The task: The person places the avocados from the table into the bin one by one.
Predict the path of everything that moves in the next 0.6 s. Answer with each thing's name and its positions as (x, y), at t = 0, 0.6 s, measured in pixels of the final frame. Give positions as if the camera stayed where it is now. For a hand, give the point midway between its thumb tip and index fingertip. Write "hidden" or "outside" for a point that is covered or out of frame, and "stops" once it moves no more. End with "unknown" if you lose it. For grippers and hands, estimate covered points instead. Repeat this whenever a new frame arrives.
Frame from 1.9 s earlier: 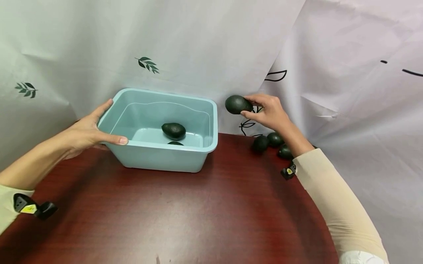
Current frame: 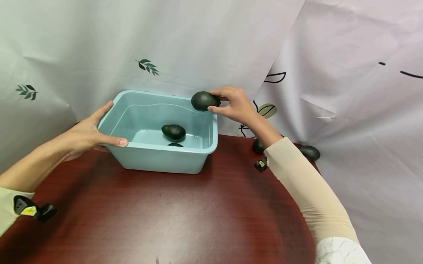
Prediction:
dark green avocado: (204, 101) (186, 135)

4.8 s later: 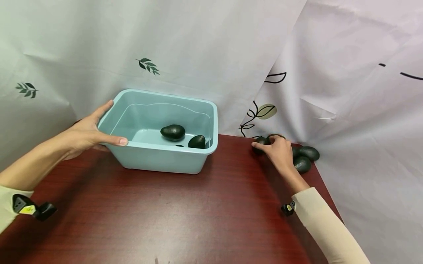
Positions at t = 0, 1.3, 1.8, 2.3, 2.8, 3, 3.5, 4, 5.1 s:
dark green avocado: (260, 144) (261, 143) (259, 138) (259, 131) (257, 125) (256, 122) (256, 118) (255, 120) (242, 110)
right hand: (260, 142) (261, 143) (259, 138) (259, 131) (257, 125) (256, 122) (256, 118) (256, 120) (242, 109)

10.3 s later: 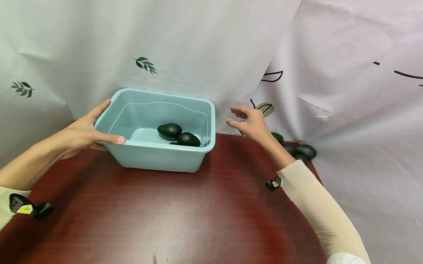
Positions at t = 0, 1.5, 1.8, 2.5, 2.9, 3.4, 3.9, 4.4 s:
right hand: (226, 114) (247, 127) (253, 129) (264, 134) (272, 137) (284, 143) (298, 150) (300, 156)

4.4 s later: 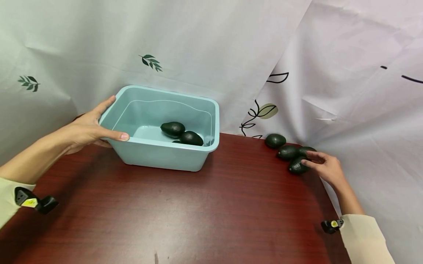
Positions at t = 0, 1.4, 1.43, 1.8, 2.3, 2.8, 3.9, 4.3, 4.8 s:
dark green avocado: (298, 166) (287, 164) (286, 164) (282, 161) (281, 161) (281, 162) (284, 150) (284, 146) (282, 141)
right hand: (303, 158) (292, 165) (291, 165) (288, 162) (288, 162) (288, 164) (289, 151) (289, 147) (287, 142)

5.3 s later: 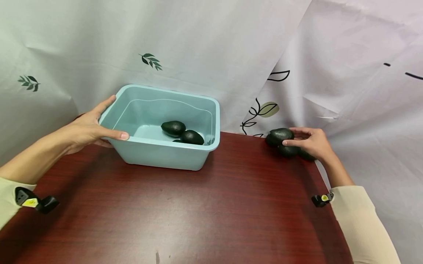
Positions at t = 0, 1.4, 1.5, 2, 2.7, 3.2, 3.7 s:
dark green avocado: (282, 136) (272, 128) (271, 127) (266, 125) (260, 118) (253, 114) (249, 111)
right hand: (286, 137) (276, 128) (275, 128) (270, 125) (264, 118) (256, 114) (252, 110)

